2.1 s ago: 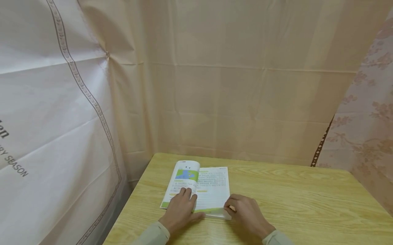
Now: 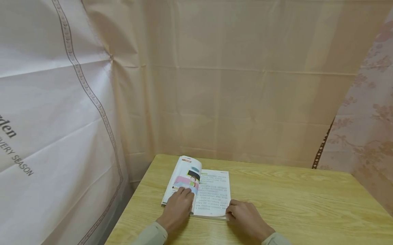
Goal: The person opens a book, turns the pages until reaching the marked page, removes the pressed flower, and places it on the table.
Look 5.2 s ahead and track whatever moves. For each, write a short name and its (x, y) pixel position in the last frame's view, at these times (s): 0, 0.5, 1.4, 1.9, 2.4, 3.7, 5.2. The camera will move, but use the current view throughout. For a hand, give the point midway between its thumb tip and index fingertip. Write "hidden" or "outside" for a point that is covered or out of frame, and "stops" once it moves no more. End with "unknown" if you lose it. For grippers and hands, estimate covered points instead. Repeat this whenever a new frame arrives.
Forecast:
left hand: (192, 199) (200, 208) (202, 208) (196, 192) (191, 191) (202, 209) (192, 193)
right hand: (227, 215) (228, 213) (226, 209) (225, 207) (226, 216) (228, 212) (227, 217)

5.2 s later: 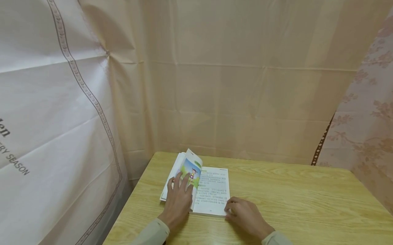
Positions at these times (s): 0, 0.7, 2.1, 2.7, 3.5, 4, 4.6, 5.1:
left hand: (191, 191) (193, 195) (198, 195) (191, 184) (192, 195) (201, 205) (200, 204) (196, 192)
right hand: (226, 215) (227, 212) (225, 199) (226, 214) (227, 213) (227, 210) (228, 204) (228, 208)

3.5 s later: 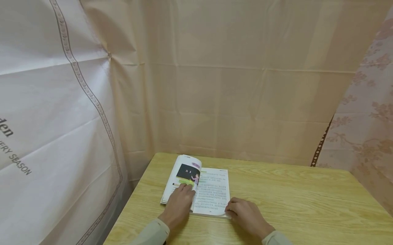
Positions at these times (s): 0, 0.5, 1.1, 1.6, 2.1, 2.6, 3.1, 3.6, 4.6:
left hand: (192, 195) (201, 206) (200, 204) (195, 192) (191, 186) (190, 192) (193, 200) (201, 208) (198, 194)
right hand: (226, 213) (227, 210) (228, 204) (227, 208) (226, 213) (226, 215) (227, 211) (228, 211) (227, 202)

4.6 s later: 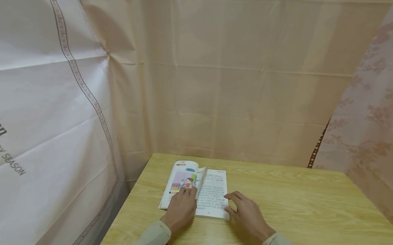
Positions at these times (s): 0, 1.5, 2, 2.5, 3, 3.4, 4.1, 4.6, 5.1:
left hand: (196, 195) (190, 197) (198, 207) (199, 207) (195, 201) (192, 188) (191, 190) (192, 199) (199, 209)
right hand: (226, 203) (225, 215) (226, 213) (225, 209) (225, 201) (224, 213) (224, 216) (225, 213) (225, 213)

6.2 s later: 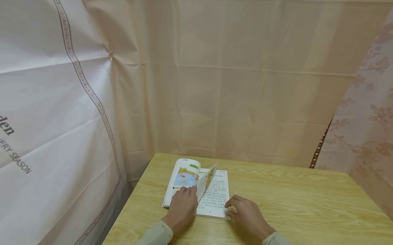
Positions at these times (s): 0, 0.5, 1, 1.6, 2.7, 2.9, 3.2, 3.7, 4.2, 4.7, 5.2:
left hand: (196, 195) (187, 187) (195, 199) (194, 200) (197, 198) (195, 192) (193, 187) (189, 196) (191, 197) (200, 207) (201, 209)
right hand: (226, 211) (225, 216) (225, 215) (227, 211) (226, 202) (225, 209) (223, 215) (223, 216) (225, 213) stops

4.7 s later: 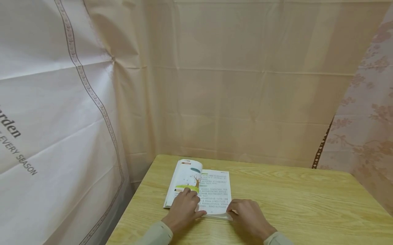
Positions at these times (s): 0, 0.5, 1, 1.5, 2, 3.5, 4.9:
left hand: (202, 207) (203, 209) (200, 203) (198, 196) (190, 190) (204, 209) (197, 187)
right hand: (228, 213) (228, 210) (227, 200) (228, 210) (228, 216) (230, 212) (228, 211)

